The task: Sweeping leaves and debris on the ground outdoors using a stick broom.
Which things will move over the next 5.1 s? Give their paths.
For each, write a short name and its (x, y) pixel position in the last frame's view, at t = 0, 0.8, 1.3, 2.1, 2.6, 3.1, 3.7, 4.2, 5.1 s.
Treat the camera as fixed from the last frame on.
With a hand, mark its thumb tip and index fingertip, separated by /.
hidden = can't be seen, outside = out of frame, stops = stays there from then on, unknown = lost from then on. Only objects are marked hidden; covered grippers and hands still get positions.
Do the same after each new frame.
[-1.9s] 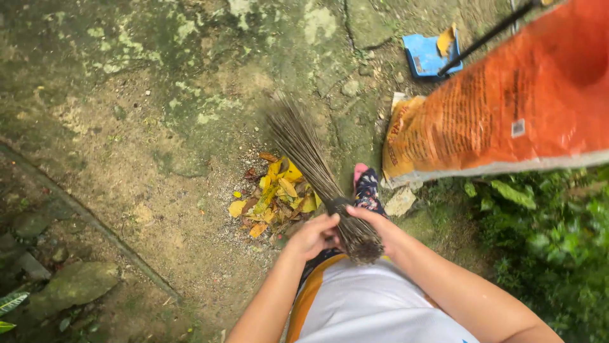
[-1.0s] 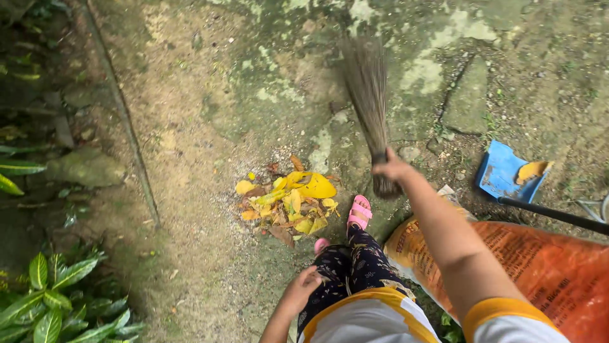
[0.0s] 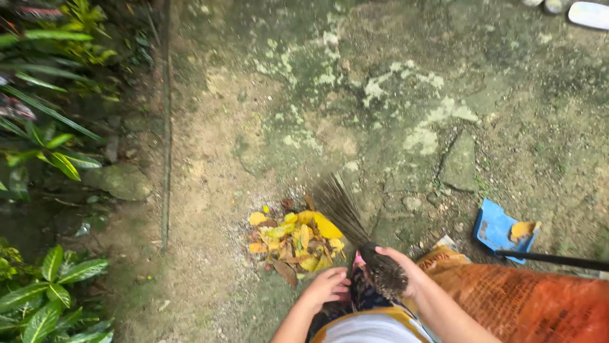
stick broom: (360, 238) (355, 228) (330, 228) (310, 236) (280, 311) outside outside outside outside
left hand: (343, 274)/(345, 270) (344, 259)/(358, 271) (331, 219)/(339, 222) (313, 222)/(316, 224) (276, 293)/(282, 291) outside outside outside outside
right hand: (379, 249)/(366, 260) (387, 245)/(367, 246) (370, 266)/(353, 272) (343, 275)/(332, 256) (297, 305)/(303, 323) outside outside outside outside

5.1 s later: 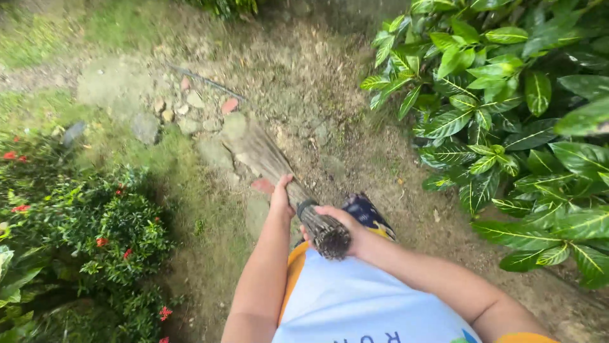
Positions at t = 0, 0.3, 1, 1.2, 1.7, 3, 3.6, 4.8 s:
stick broom: (290, 189) (299, 129) outside outside outside outside outside outside
left hand: (290, 176)/(296, 177) (299, 123)/(304, 128) (300, 2)/(306, 11) outside outside outside outside outside
right hand: (317, 208)/(304, 220) (324, 120)/(311, 134) outside outside outside outside outside outside

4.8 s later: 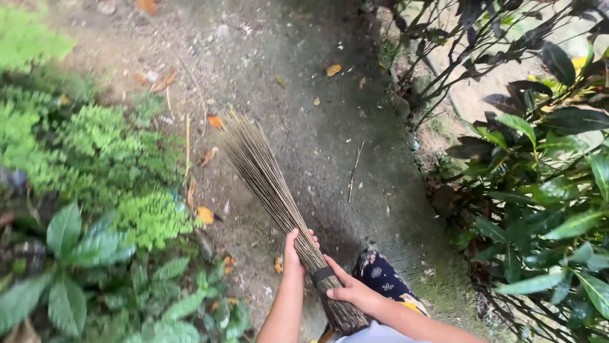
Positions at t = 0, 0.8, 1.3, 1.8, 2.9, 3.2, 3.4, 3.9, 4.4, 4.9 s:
stick broom: (293, 227) (271, 32) outside outside outside outside outside outside outside outside
left hand: (295, 230)/(310, 232) (273, 44)/(288, 52) outside outside outside outside outside outside outside outside
right hand: (330, 292)/(324, 258) (297, 50)/(297, 47) outside outside outside outside outside outside outside outside

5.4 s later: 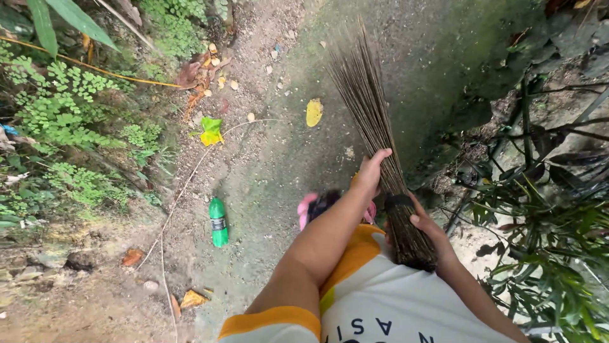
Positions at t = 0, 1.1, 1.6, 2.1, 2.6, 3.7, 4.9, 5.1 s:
stick broom: (383, 152) outside outside outside outside hidden hidden hidden
left hand: (387, 151)/(382, 149) outside outside outside outside outside unknown
right hand: (415, 216)/(405, 190) outside outside outside outside unknown

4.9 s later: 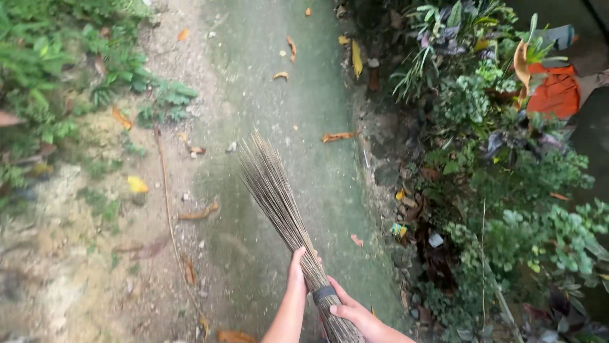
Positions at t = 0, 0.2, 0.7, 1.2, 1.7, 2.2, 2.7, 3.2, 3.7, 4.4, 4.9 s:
stick broom: (302, 248) (300, 210) (262, 98) outside outside outside outside outside outside outside outside
left hand: (302, 247)/(315, 252) (298, 212)/(309, 216) (265, 108)/(277, 113) outside/(311, 3) outside/(277, 5) outside outside outside unknown
right hand: (332, 305)/(326, 279) (327, 250)/(322, 233) (282, 100)/(281, 104) outside outside outside outside outside outside outside outside

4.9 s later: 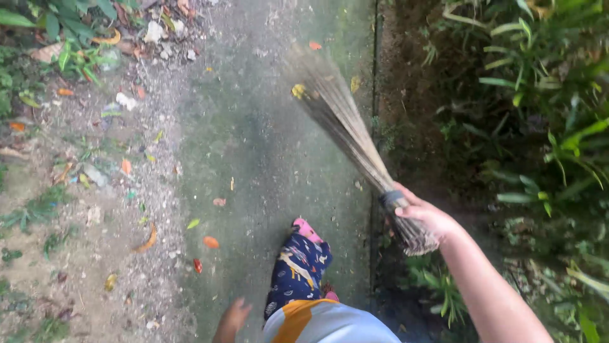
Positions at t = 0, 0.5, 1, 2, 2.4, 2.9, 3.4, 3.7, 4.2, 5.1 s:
stick broom: (362, 152) (319, 125) (362, 18) outside outside outside outside (248, 66) outside (242, 171)
small cluster of yellow leaves: (301, 91) (263, 63) (189, 210) stops
red leaf: outside outside outside outside outside outside outside (212, 42) stops
left hand: (256, 297)/(246, 289) (256, 223)/(246, 216) (257, 206)/(246, 204) (277, 150)/(264, 147) (280, 107)/(272, 105) (270, 147)/(257, 147) (286, 157)/(277, 168) (301, 187)/(289, 198) (297, 229)/(285, 238) (268, 194)/(279, 192)
right hand: (399, 210)/(388, 184) (349, 152)/(343, 148) (372, 53)/(368, 55) outside outside outside outside (272, 34)/(279, 59) (241, 10)/(248, 21) (258, 165)/(262, 173)

